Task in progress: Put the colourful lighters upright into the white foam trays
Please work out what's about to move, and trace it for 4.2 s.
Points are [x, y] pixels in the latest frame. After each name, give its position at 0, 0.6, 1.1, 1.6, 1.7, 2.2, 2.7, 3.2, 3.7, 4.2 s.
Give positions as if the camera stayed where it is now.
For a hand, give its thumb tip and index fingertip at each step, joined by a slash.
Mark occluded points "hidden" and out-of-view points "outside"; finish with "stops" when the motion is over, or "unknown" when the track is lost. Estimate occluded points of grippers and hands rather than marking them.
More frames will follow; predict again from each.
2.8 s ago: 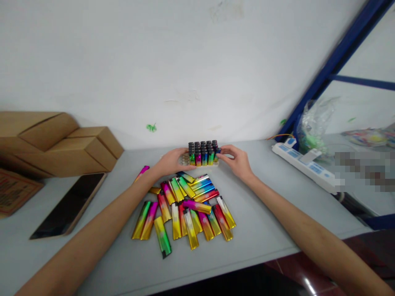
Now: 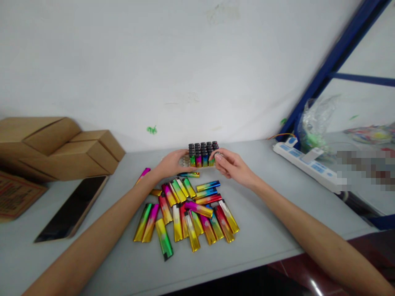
white foam tray filled with lighters: [203, 164] [203, 164] [203, 164] [203, 164] [203, 164] [203, 164] [204, 164] [216, 162] [219, 159] [219, 159]
silver and gold lighter: [217, 155] [225, 157] [226, 153] [220, 156] [219, 157] [218, 158] [217, 158] [229, 155] [232, 155] [232, 155]
left hand: [197, 169]/[194, 154] [197, 169]/[193, 154] [197, 169]/[193, 154] [197, 169]/[193, 154] [198, 169]/[194, 154] [197, 169]/[195, 154] [196, 168]/[194, 155] [210, 166]/[205, 155] [175, 163]/[174, 155] [176, 169]/[174, 159]
right hand: [216, 156]/[212, 161] [217, 157]/[226, 166] [224, 147]/[218, 150] [220, 154]/[219, 149] [220, 156]/[220, 150] [219, 158]/[219, 152] [217, 162]/[221, 159] [226, 164]/[228, 155] [235, 172]/[244, 173] [196, 180]/[188, 179]

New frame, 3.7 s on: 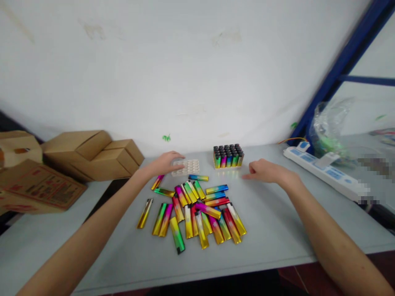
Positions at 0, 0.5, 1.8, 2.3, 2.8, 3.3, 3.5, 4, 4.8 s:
white foam tray with open slots: [186, 167] [187, 168] [189, 171] [191, 171] [190, 172] [190, 172] [189, 173] [186, 175] [185, 175]
blue and gold lighter: [199, 178] [197, 178] [212, 169] [221, 166] [229, 170] [220, 166] [213, 165] [203, 162] [204, 162]
left hand: [187, 167]/[186, 160] [187, 172]/[186, 164] [195, 177]/[192, 164] [195, 177]/[191, 165] [195, 178]/[191, 165] [195, 179]/[191, 165] stops
right hand: [244, 177]/[253, 177] [206, 183]/[199, 182] [214, 175]/[213, 166] [216, 167]/[220, 172] [219, 167]/[230, 176] [217, 167]/[215, 168] [212, 169]/[208, 161] [202, 163]/[200, 161] [207, 166]/[203, 157]

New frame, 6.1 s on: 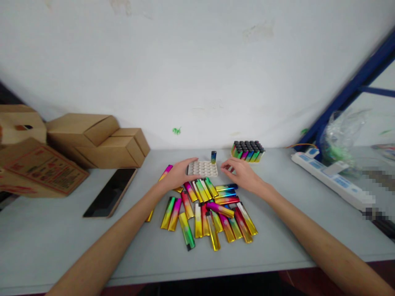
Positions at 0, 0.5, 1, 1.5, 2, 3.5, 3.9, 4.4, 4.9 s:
blue and gold lighter: [226, 187] [230, 185] [225, 175] [220, 173] [229, 167] [224, 159] [217, 159] [217, 159] [214, 158]
right hand: [222, 170]/[220, 170] [226, 187]/[227, 186] [223, 173]/[217, 178] [219, 175]/[212, 168] [222, 171]/[221, 168] [221, 162]/[218, 156] [215, 160]/[215, 155] stops

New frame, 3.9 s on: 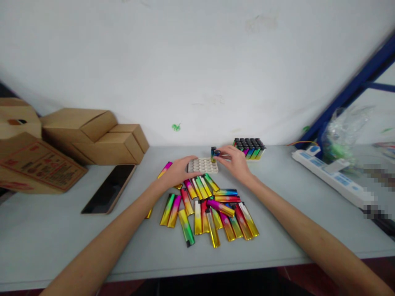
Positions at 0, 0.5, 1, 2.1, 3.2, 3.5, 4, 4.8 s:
blue and gold lighter: [226, 192] [226, 192] [226, 192] [224, 192] [229, 163] [227, 168] [236, 166] [226, 161]
right hand: [215, 157]/[215, 152] [216, 158]/[218, 154] [213, 159]/[218, 153] [225, 195]/[227, 191] [225, 162]/[223, 171] [221, 169]/[217, 175] [224, 166]/[236, 174] [222, 163]/[219, 159]

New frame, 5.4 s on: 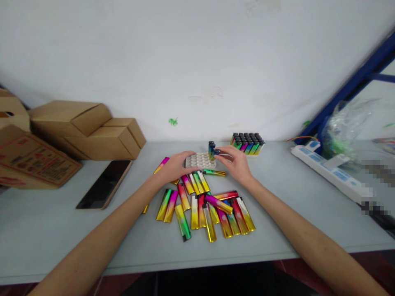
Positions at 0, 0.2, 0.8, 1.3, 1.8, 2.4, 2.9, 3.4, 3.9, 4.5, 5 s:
green and gold lighter: [214, 173] [214, 173] [214, 173] [214, 173] [212, 173] [220, 162] [228, 162] [228, 162] [223, 152] [215, 156] [212, 156]
magenta and gold lighter: [162, 165] [162, 165] [162, 165] [162, 165] [162, 165] [162, 165] [162, 165] [162, 165] [161, 163] [161, 161] [181, 153]
left hand: [201, 168]/[197, 155] [201, 168]/[197, 155] [201, 168]/[197, 155] [201, 168]/[197, 155] [200, 168]/[197, 155] [200, 168]/[197, 155] [201, 168]/[197, 155] [201, 168]/[197, 154] [180, 153]/[176, 154] [167, 162]/[158, 165] [184, 154]/[179, 153]
right hand: [215, 156]/[214, 151] [213, 155]/[212, 150] [214, 154]/[211, 149] [213, 155]/[215, 150] [213, 178]/[215, 172] [216, 168]/[217, 168] [215, 160]/[229, 172] [216, 160]/[228, 170] [221, 155]/[218, 152] [215, 158]/[216, 152] [213, 158]/[215, 152]

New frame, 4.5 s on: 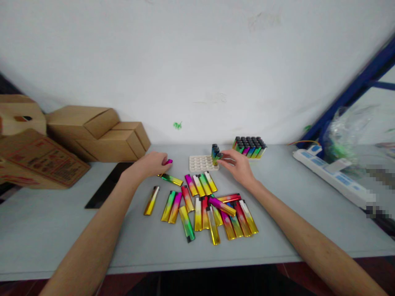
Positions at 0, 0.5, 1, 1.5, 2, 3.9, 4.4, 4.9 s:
magenta and gold lighter: [165, 164] [186, 156] [203, 165] [217, 158] hidden [232, 158] [226, 158] [221, 160]
left hand: [171, 164]/[163, 167] [188, 157]/[183, 155] [209, 168]/[203, 162] [213, 167]/[207, 165] [193, 155]/[190, 160] [193, 159]/[193, 156] [193, 160]/[195, 158] unknown

